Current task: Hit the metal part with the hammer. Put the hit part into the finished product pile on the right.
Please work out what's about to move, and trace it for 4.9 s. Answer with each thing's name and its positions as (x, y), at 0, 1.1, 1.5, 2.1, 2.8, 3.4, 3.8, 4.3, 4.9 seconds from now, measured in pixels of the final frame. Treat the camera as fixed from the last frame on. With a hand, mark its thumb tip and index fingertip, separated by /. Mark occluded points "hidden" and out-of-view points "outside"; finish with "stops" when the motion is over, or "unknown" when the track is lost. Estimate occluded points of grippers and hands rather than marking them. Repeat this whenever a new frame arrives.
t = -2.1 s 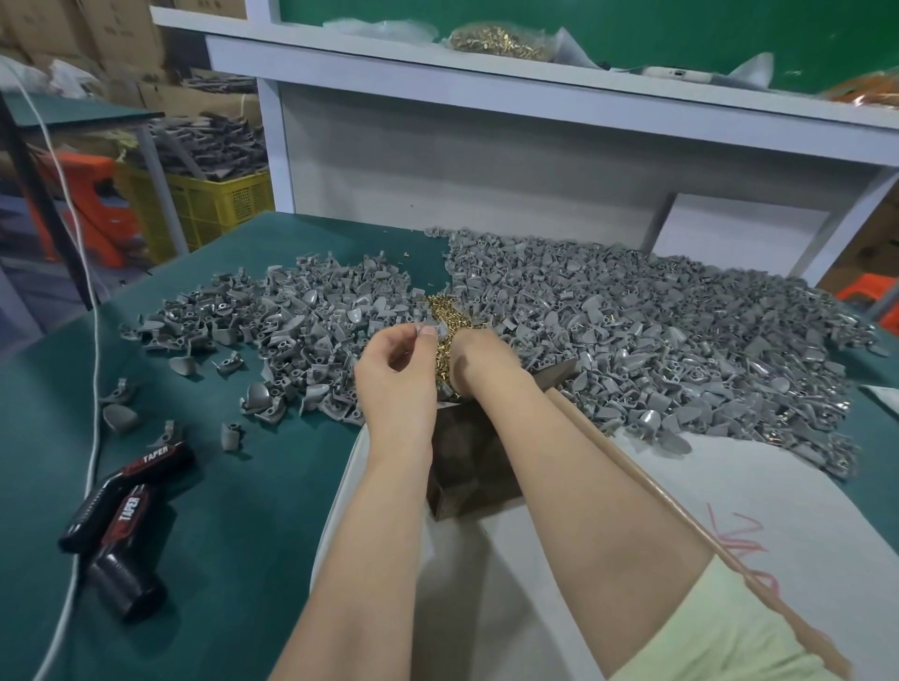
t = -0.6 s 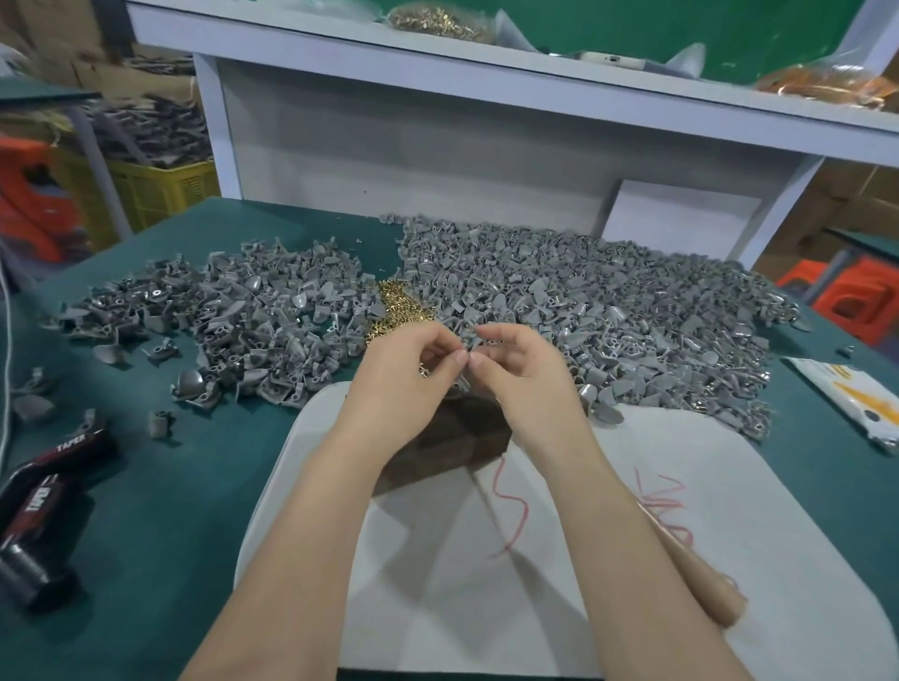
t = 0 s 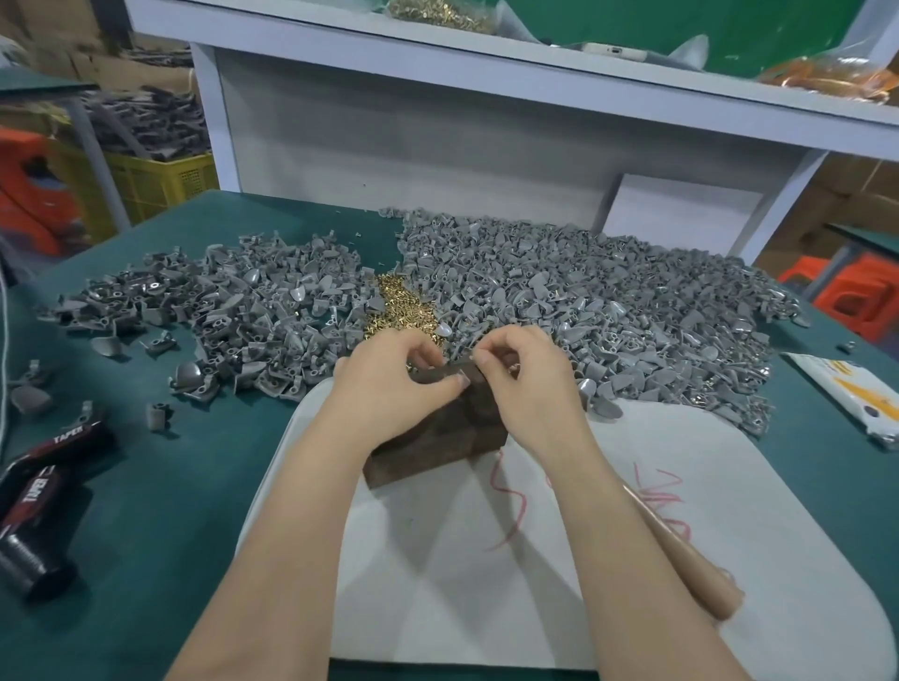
wooden-handled hammer: (635, 503) (635, 503) (635, 503) (635, 503) (635, 503) (635, 503) (635, 503) (584, 444) (596, 439)
small gray metal part: (468, 368) (451, 373) (454, 380) stops
left hand: (468, 374)/(446, 368) (446, 380)/(443, 378) (453, 377)/(444, 382) (454, 381)/(446, 380) (449, 378)/(446, 383) stops
right hand: (478, 352)/(472, 354) (473, 359)/(457, 349) (464, 366)/(458, 372) (461, 361)/(453, 363) (463, 371)/(456, 375) (475, 364)/(459, 360) (460, 372)/(453, 369) (518, 395)/(527, 392) (533, 386)/(499, 313)

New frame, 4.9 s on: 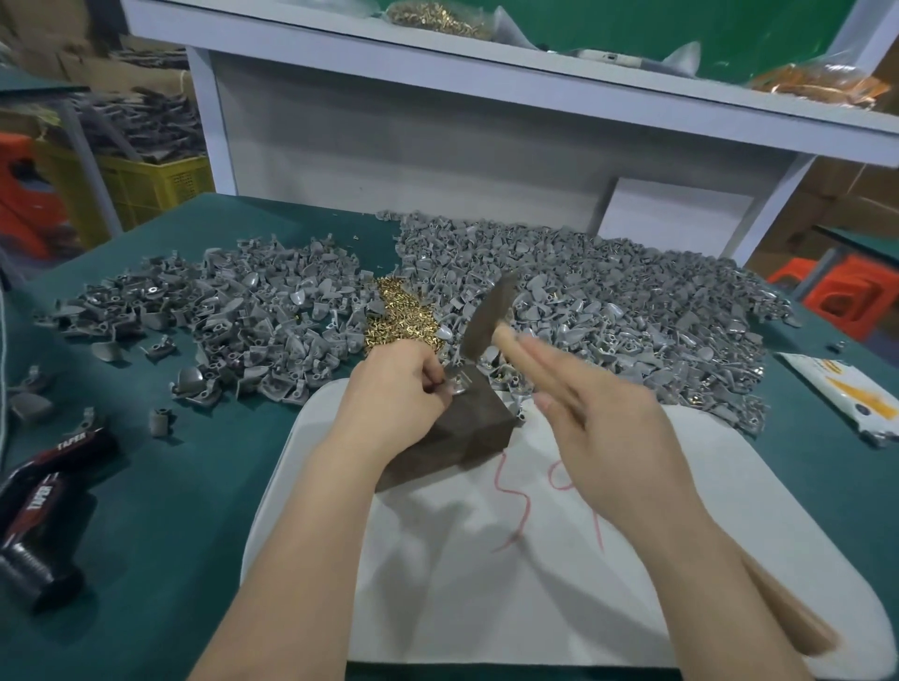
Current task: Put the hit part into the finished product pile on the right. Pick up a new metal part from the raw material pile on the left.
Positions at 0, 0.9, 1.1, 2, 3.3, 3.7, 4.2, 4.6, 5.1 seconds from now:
wooden-handled hammer: (611, 441) (612, 442) (586, 413) (605, 447) stops
small gray metal part: (458, 383) (453, 386) (457, 378) (562, 268) hidden hidden hidden hidden hidden
small gray metal part: hidden hidden hidden hidden (381, 309) (260, 288) (238, 274) (406, 303) (455, 385)
left hand: (449, 383)/(445, 389) (445, 381)/(444, 382) (450, 375)/(447, 379) (383, 300)/(382, 278) (391, 307)/(375, 290) (263, 286)/(260, 282) (240, 276)/(232, 270) (403, 299)/(404, 293) (453, 382)/(446, 380)
right hand: (536, 388)/(505, 317) (520, 402)/(485, 336) (535, 361)/(537, 319) (539, 263)/(545, 241) (416, 327)/(412, 326) (325, 392)/(341, 385) (309, 410)/(300, 388) (414, 319)/(410, 310) (458, 368)/(459, 366)

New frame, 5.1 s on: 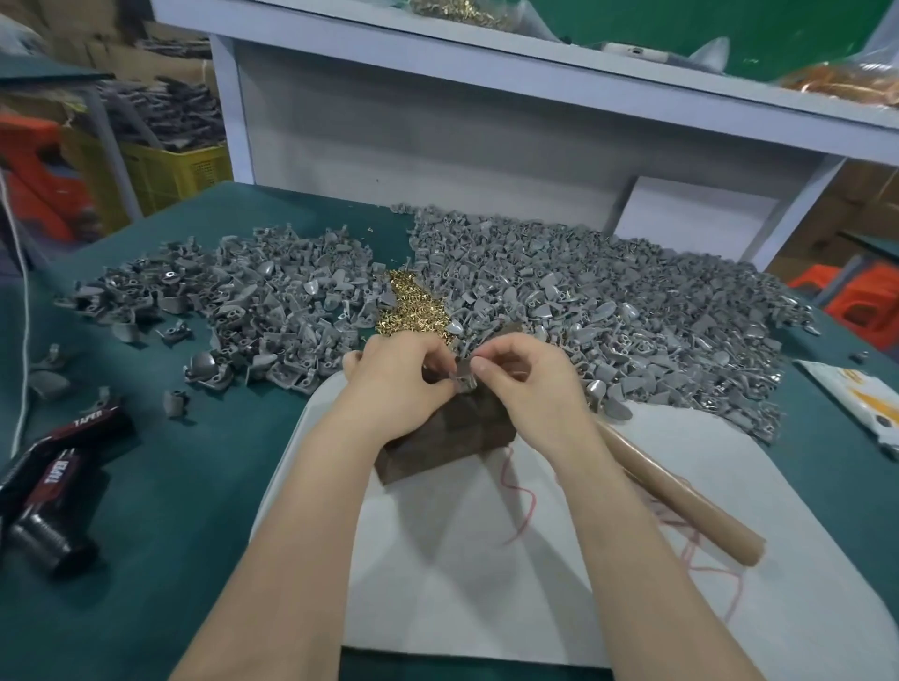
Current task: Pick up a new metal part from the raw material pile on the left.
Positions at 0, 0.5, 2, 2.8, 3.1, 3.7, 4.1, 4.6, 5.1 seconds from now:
wooden-handled hammer: (624, 452) (624, 452) (624, 452) (620, 441) (622, 442) (598, 442) (599, 420) (600, 441) (600, 441)
small gray metal part: (465, 379) (457, 380) (463, 380) (456, 380) (453, 382) (452, 377) (451, 364) (457, 327) hidden
left hand: (463, 376)/(456, 373) (458, 375)/(452, 380) (454, 370)/(450, 379) (446, 365)/(446, 368) (451, 363)/(449, 371) (451, 364)/(448, 374) (449, 354)/(447, 362) (447, 333)/(450, 321) (310, 310)/(301, 291)
right hand: (469, 362)/(470, 360) (461, 371)/(461, 375) (529, 354)/(530, 345) (552, 413)/(526, 343) (546, 414)/(514, 345) (541, 419)/(505, 353) (548, 375)/(544, 350) (460, 318)/(460, 317) (382, 362)/(389, 350)

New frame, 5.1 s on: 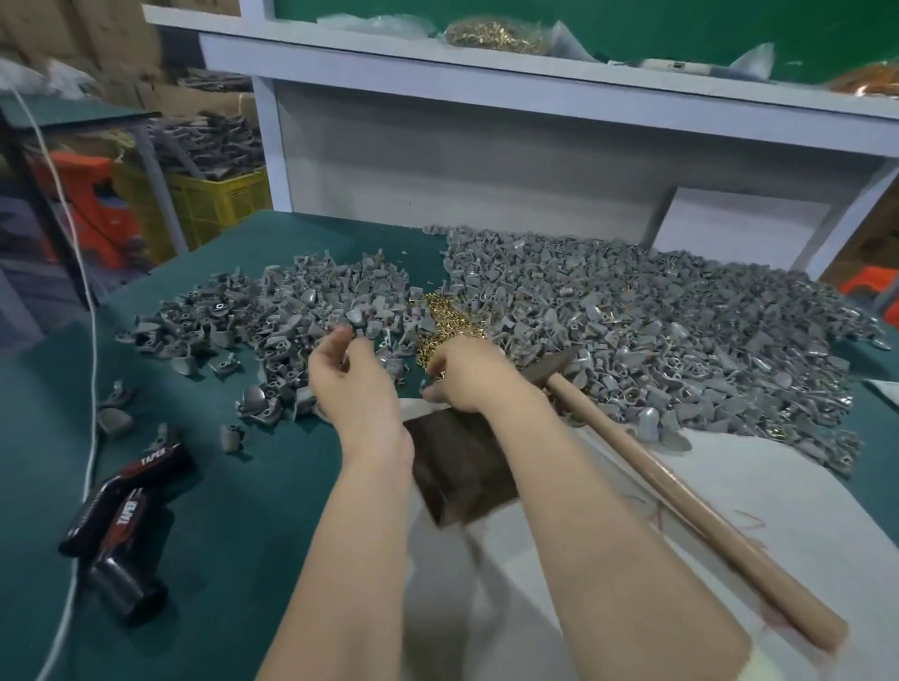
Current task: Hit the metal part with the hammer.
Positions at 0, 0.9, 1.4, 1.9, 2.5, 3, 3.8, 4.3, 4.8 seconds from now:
small gray metal part: hidden hidden (413, 316) (401, 318) (478, 350) (519, 407) (517, 414) stops
left hand: (358, 344)/(349, 325) (343, 350)/(335, 330) (413, 323)/(419, 308) (395, 322)/(396, 307) (480, 350)/(476, 352) (513, 404)/(511, 405) (515, 403)/(512, 410) stops
right hand: (426, 391)/(431, 378) (398, 372)/(385, 364) (411, 311)/(412, 319) (460, 388)/(464, 381) (490, 327)/(486, 327) (527, 389)/(530, 386) (521, 400)/(521, 407) stops

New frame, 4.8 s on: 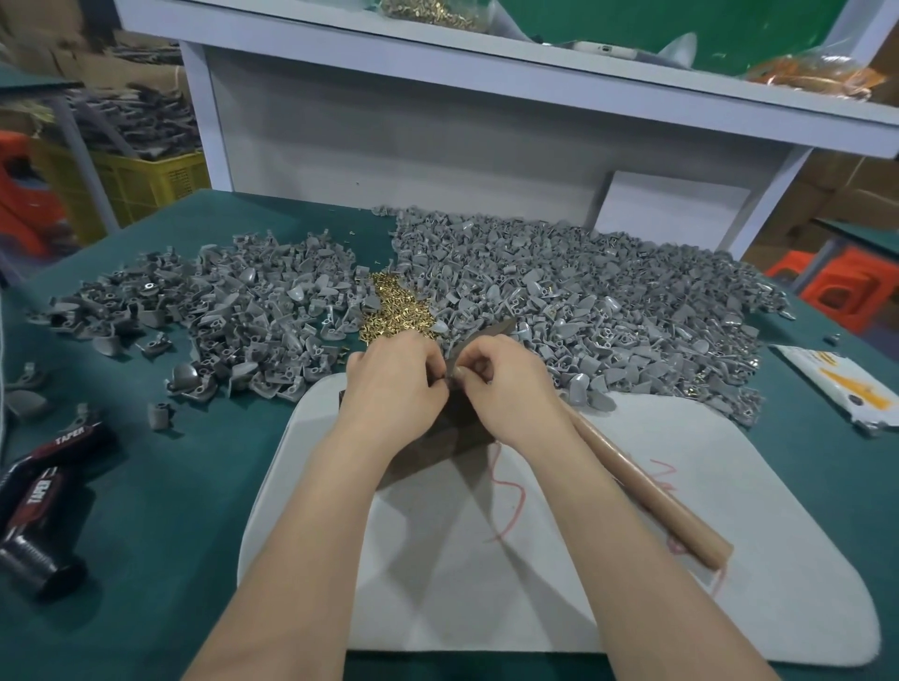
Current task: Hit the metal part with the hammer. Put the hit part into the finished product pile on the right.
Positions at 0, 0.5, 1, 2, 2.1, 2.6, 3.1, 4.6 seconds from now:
wooden-handled hammer: (596, 442) (584, 430) (599, 401) (589, 427) (605, 427) (580, 429) (598, 450) (598, 450)
left hand: (447, 371)/(444, 380) (447, 370)/(445, 378) (434, 364)/(436, 370) (433, 365)/(433, 371) (436, 366)/(436, 368) (437, 353)/(437, 356) (295, 300)/(291, 276) (290, 289)/(278, 288)
right hand: (456, 366)/(454, 371) (523, 393)/(540, 399) (536, 370)/(518, 302) (523, 386)/(488, 326) (525, 393)/(496, 339) (514, 372)/(525, 358) (493, 273)/(517, 221) (387, 352)/(391, 353)

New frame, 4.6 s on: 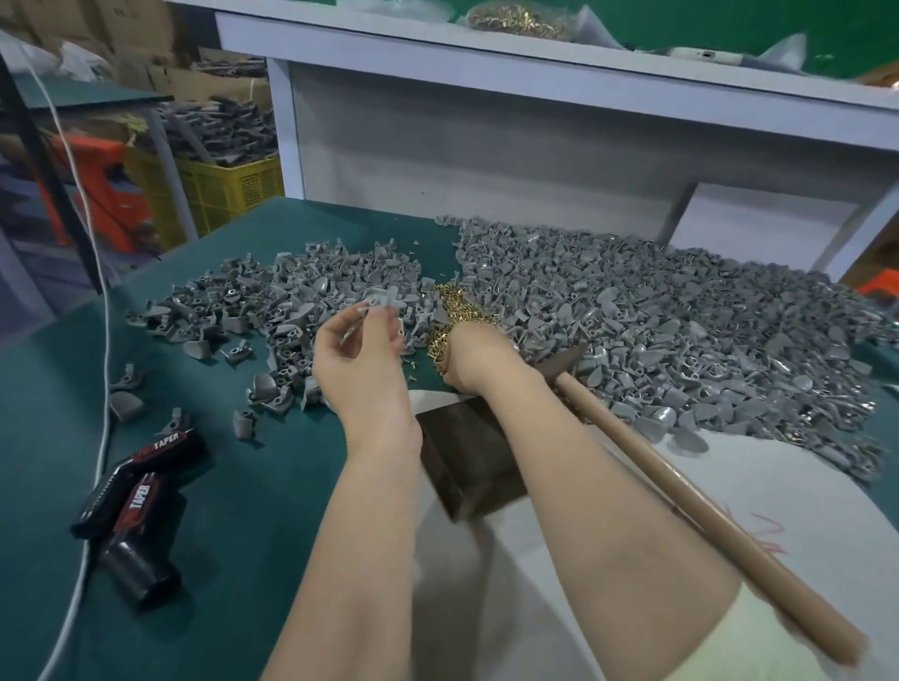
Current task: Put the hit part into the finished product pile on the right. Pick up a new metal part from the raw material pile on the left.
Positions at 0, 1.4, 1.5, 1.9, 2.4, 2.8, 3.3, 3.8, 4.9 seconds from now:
small gray metal part: (379, 300) (553, 369) (555, 368) (551, 376) (535, 412) stops
left hand: (374, 307)/(364, 307) (554, 370)/(559, 378) (556, 373)/(561, 378) (550, 372)/(556, 374) (533, 404)/(528, 411) (536, 403)/(528, 414) (537, 404)/(533, 411) (539, 405)/(532, 412) (532, 403)/(529, 414)
right hand: (456, 369)/(460, 371) (555, 367)/(557, 355) (555, 367)/(558, 356) (547, 369)/(544, 371) (537, 394)/(539, 398) (538, 397)/(537, 404) (537, 395)/(539, 405) (538, 394)/(533, 400) (591, 429)/(609, 441)

